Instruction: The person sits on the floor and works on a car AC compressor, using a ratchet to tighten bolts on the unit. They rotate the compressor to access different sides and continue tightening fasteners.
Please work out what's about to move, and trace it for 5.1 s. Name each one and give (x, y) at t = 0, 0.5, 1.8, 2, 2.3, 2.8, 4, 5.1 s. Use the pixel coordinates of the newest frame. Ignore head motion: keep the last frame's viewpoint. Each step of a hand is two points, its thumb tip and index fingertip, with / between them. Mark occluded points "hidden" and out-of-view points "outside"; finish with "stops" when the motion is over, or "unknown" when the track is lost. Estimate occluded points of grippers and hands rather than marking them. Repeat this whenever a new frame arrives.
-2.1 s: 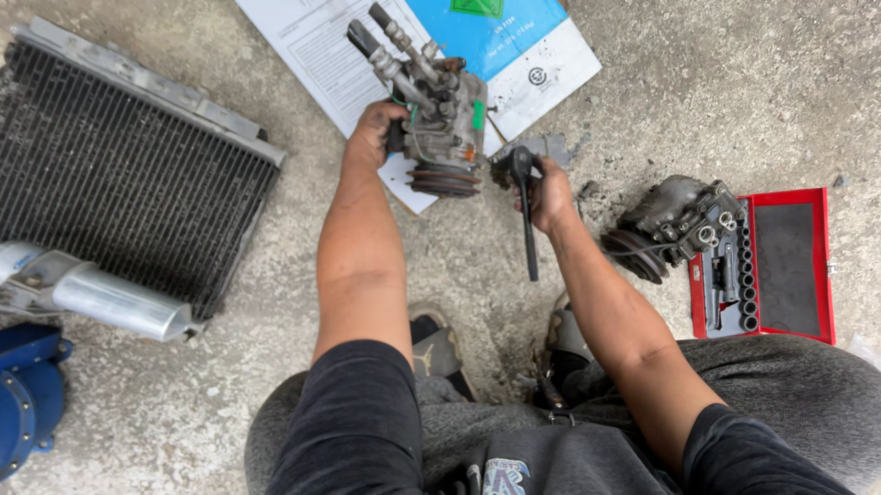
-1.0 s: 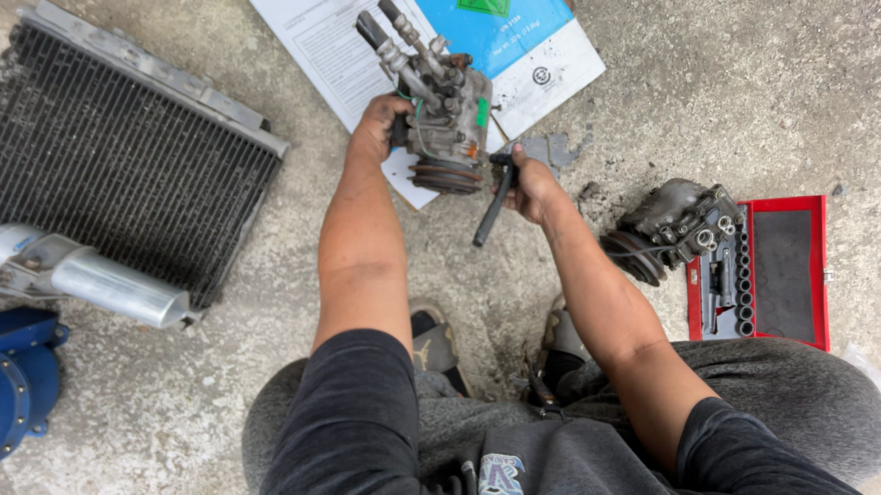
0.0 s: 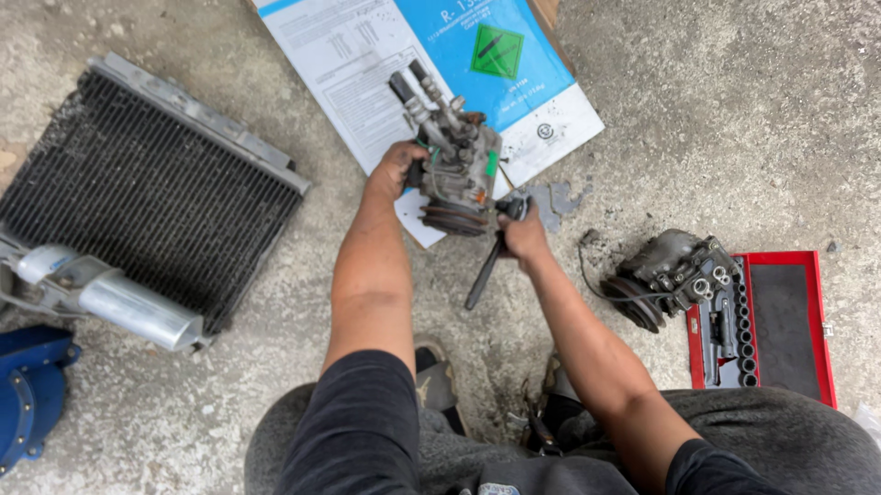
AC compressor with green sticker and hose fittings: (461, 169) (453, 173) (466, 176) (466, 174) (467, 175) (472, 196) stops
black ratchet wrench: (496, 252) (471, 236) (513, 197) (516, 181) (499, 227) (505, 219) (494, 255) (518, 197)
left hand: (424, 137)/(435, 144) (399, 138)/(420, 146) (454, 159)/(456, 149) (453, 159)/(452, 148) (452, 159)/(448, 144) (444, 175)/(426, 162) (447, 171)/(437, 169) (445, 173)/(436, 171)
right hand: (503, 213)/(522, 198) (481, 240)/(493, 217) (508, 213)/(507, 197) (509, 190)/(509, 178) (502, 220)/(500, 196) (504, 219)/(507, 204) (498, 261)/(494, 247) (514, 193)/(518, 179)

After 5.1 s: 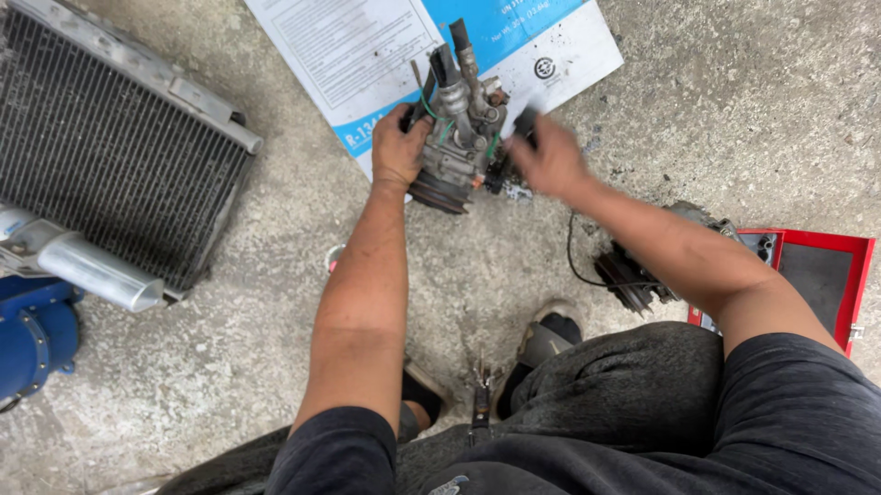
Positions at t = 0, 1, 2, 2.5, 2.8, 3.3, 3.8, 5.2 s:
black ratchet wrench: (512, 151) (520, 130) (523, 131) (520, 130) (495, 195) (501, 175) (503, 153) (488, 209)
right hand: (506, 146)/(515, 128) (513, 131)/(522, 117) (518, 115)/(529, 101) (514, 126)/(529, 109) (490, 191)/(495, 175) (499, 174)/(503, 163) (496, 158)/(496, 142) (475, 215)/(484, 208)

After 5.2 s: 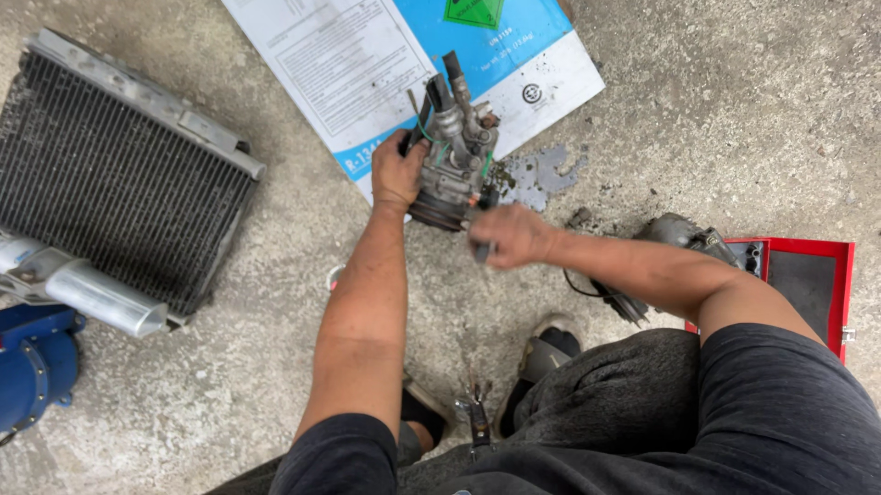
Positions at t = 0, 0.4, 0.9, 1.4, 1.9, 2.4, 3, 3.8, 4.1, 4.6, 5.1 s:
AC compressor with green sticker and hose fittings: (456, 168) (454, 166) (454, 164) (453, 164) (454, 165) (455, 165) (455, 164) (452, 164) (449, 166) (440, 196) (444, 208)
black ratchet wrench: (483, 227) (476, 238) (475, 236) (476, 228) (482, 222) (488, 207) (512, 153) (478, 215) (501, 158) (496, 190) (477, 247)
left hand: (425, 141)/(416, 141) (424, 141)/(416, 140) (424, 139)/(414, 139) (424, 141)/(416, 140) (425, 139)/(417, 139) (427, 140)/(419, 137) (423, 139)/(414, 138) (420, 139)/(412, 139) (420, 138)/(411, 143) (406, 203)/(403, 191) (419, 188)/(406, 182)
right hand: (471, 233)/(479, 226) (473, 249)/(475, 238) (473, 253)/(475, 239) (472, 233)/(473, 221) (479, 219)/(482, 201) (486, 201)/(491, 191) (511, 137)/(511, 134) (476, 209)/(480, 200) (502, 136)/(513, 140) (484, 196)/(493, 190) (470, 263)/(482, 245)

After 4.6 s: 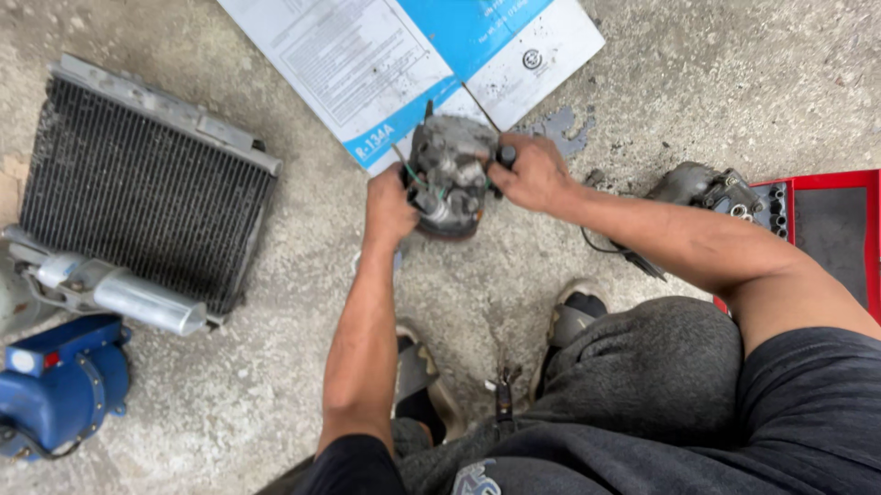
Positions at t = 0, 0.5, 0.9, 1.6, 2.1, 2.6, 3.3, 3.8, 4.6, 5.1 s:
AC compressor with green sticker and hose fittings: (450, 172) (455, 186) (468, 182) (461, 186) (465, 178) (465, 173) (436, 165) (438, 161) (434, 149) (423, 136)
black ratchet wrench: (505, 158) (492, 219) (516, 185) (473, 256) (484, 246) (483, 248) (497, 153) (495, 148) (421, 211) (447, 159)
left hand: (417, 183)/(413, 172) (428, 168)/(415, 165) (441, 163)/(443, 143) (431, 164)/(431, 141) (437, 156)/(432, 121) (439, 157)/(436, 128) (399, 148)/(411, 134) (396, 141)/(406, 124) (389, 121)/(396, 111) (426, 162)/(377, 110)
right hand: (493, 166)/(502, 159) (486, 234)/(497, 216) (515, 181)/(522, 182) (472, 265)/(480, 253) (481, 247)/(494, 233) (478, 246)/(495, 228) (488, 101)/(507, 120) (485, 105)/(494, 119) (404, 201)/(413, 178) (441, 151)/(448, 140)

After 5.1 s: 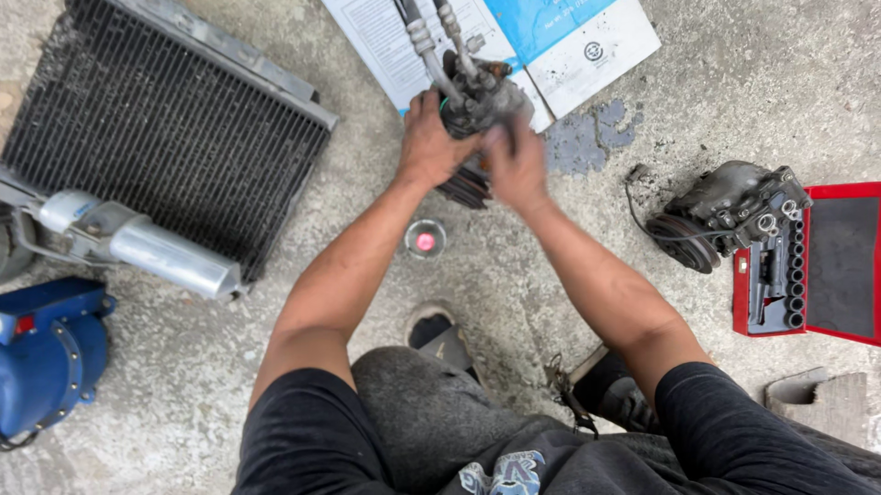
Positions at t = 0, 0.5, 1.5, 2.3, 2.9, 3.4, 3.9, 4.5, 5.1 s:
AC compressor with green sticker and hose fittings: (482, 115) (453, 117) (441, 97) stops
black ratchet wrench: (507, 140) (512, 86) (537, 94) (529, 113) (520, 201) (527, 148) (543, 117) (512, 208) (541, 130)
left hand: (478, 143)/(432, 86) (431, 106)/(414, 78) (475, 182)/(470, 147) (484, 163)/(472, 151) (480, 166)/(475, 138) stops
right hand: (506, 131)/(507, 122) (508, 88)/(528, 56) (507, 140)/(499, 120) (508, 144)/(501, 120) (503, 165)/(511, 150) (505, 151)/(505, 128) (507, 142)/(507, 128) (501, 174)/(514, 155) (516, 146)/(518, 120)

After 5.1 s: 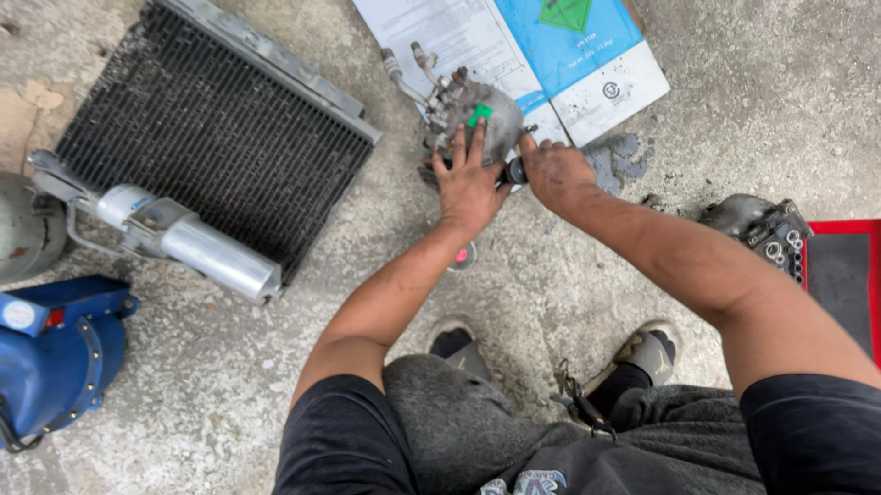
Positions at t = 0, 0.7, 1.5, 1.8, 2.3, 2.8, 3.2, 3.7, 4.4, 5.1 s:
black ratchet wrench: (559, 161) (551, 217) (551, 215) (555, 191) (574, 159) (564, 160) (557, 186) (547, 197) (563, 119) (541, 125)
left hand: (508, 190)/(501, 169) (504, 193)/(501, 165) (504, 188)/(501, 161) (504, 187)/(503, 159) (503, 187)/(503, 159) (468, 218)/(475, 128) (462, 218)/(477, 134) (466, 215)/(482, 129) (514, 151)/(525, 105) (520, 155)/(528, 125)
right hand: (535, 175)/(537, 151) (531, 189)/(536, 175) (523, 194)/(537, 177) (532, 179)/(536, 170) (533, 176)/(540, 157) (579, 169)/(604, 155) (572, 199)/(604, 201) (537, 222)/(564, 210) (552, 139)/(567, 114) (559, 130)/(550, 110)

